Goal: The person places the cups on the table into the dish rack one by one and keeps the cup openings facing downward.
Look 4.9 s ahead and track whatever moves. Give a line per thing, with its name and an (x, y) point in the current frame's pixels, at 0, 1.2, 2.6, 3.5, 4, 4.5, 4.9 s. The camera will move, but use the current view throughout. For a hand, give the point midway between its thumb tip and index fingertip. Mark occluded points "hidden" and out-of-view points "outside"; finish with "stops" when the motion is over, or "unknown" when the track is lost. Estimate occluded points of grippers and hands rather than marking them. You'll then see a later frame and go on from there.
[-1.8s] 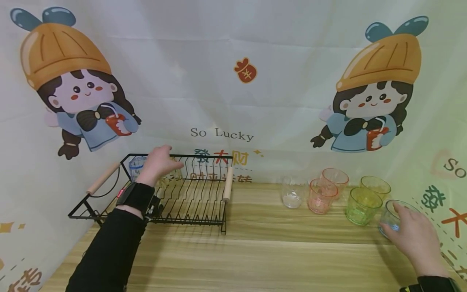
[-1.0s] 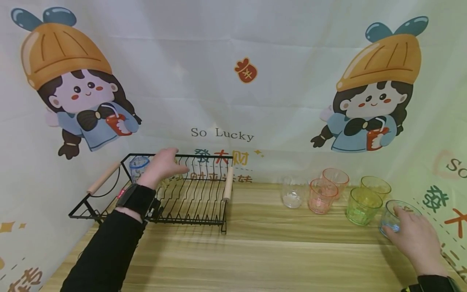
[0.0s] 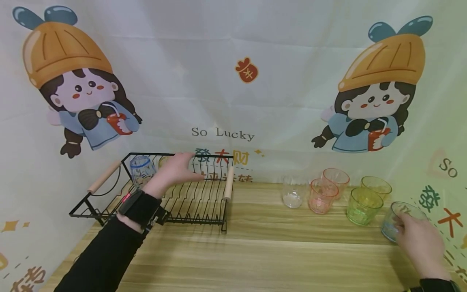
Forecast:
blue translucent cup: (400, 221) (394, 207) (339, 195) (313, 193) (299, 193) (289, 190) (282, 188)
left hand: (196, 163) (204, 167) (221, 175) (229, 178) (233, 180) (239, 182) (243, 184)
right hand: (380, 217) (374, 208) (329, 199) (307, 198) (296, 201) (288, 197) (282, 196)

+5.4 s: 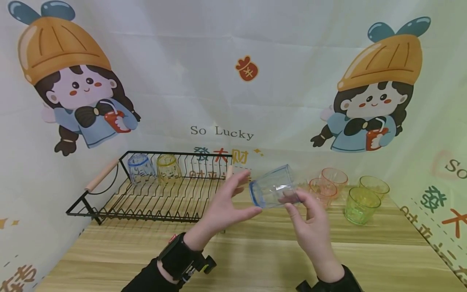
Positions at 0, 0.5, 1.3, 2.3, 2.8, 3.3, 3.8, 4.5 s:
blue translucent cup: (272, 187) (269, 188) (265, 188) (254, 184) (246, 181) (239, 175) (230, 171) (222, 164)
left hand: (249, 187) (252, 188) (248, 186) (237, 182) (231, 178) (225, 170) (219, 166) (211, 158)
right hand: (275, 195) (275, 195) (275, 195) (283, 197) (289, 197) (293, 198) (300, 198) (306, 197)

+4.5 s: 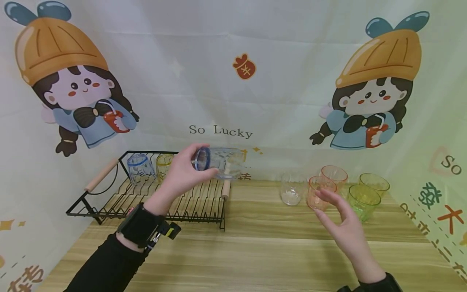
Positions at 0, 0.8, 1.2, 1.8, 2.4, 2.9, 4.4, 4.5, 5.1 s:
blue translucent cup: (220, 163) (211, 155) (207, 156) (199, 161) (191, 165) stops
left hand: (210, 157) (202, 147) (199, 147) (193, 150) (188, 155) (188, 158) (191, 165) stops
right hand: (305, 195) (307, 197) (310, 199) (312, 202) (312, 203) (311, 203) (317, 205) (317, 205) (320, 202)

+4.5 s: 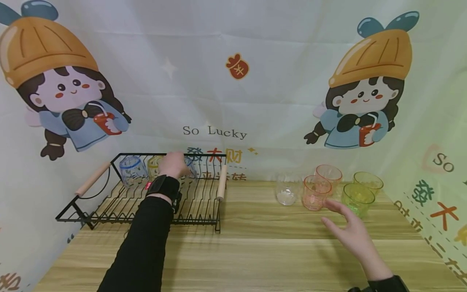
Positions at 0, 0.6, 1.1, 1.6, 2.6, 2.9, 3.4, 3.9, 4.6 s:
left hand: (185, 167) (184, 167) (182, 163) (186, 161) (190, 156) (191, 154) (192, 154) (194, 155) (199, 163)
right hand: (312, 204) (315, 202) (319, 200) (325, 201) (333, 195) (334, 196) stops

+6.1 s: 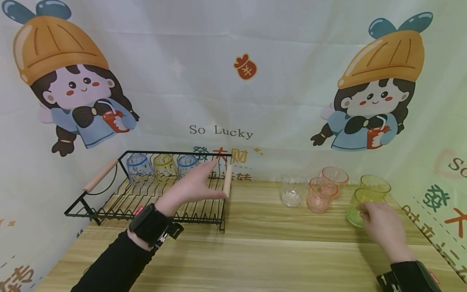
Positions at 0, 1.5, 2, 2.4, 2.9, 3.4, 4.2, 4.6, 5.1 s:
green translucent cup: (364, 208) (339, 193) (325, 190) (317, 188) (306, 186) (296, 186) (283, 187) (277, 189) (273, 190)
left hand: (217, 173) (224, 171) (228, 173) (232, 176) (238, 179) (245, 182) (252, 186) (254, 187) (255, 190)
right hand: (346, 207) (325, 197) (314, 197) (309, 195) (302, 195) (294, 196) (282, 195) (278, 196) (274, 197)

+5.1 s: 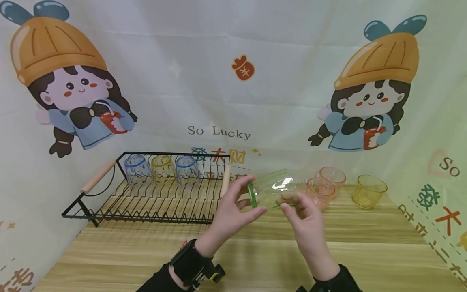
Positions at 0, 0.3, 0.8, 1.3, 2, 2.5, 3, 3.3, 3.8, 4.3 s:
green translucent cup: (271, 190) (270, 190) (268, 191) (265, 191) (256, 189) (247, 187) (242, 186) (238, 186) (235, 185) (229, 179)
left hand: (254, 190) (252, 189) (251, 190) (247, 189) (239, 187) (231, 184) (226, 182) (224, 179) (222, 177) (218, 171)
right hand: (273, 197) (272, 197) (274, 195) (275, 197) (280, 198) (285, 199) (290, 201) (293, 202) (297, 203) (300, 202)

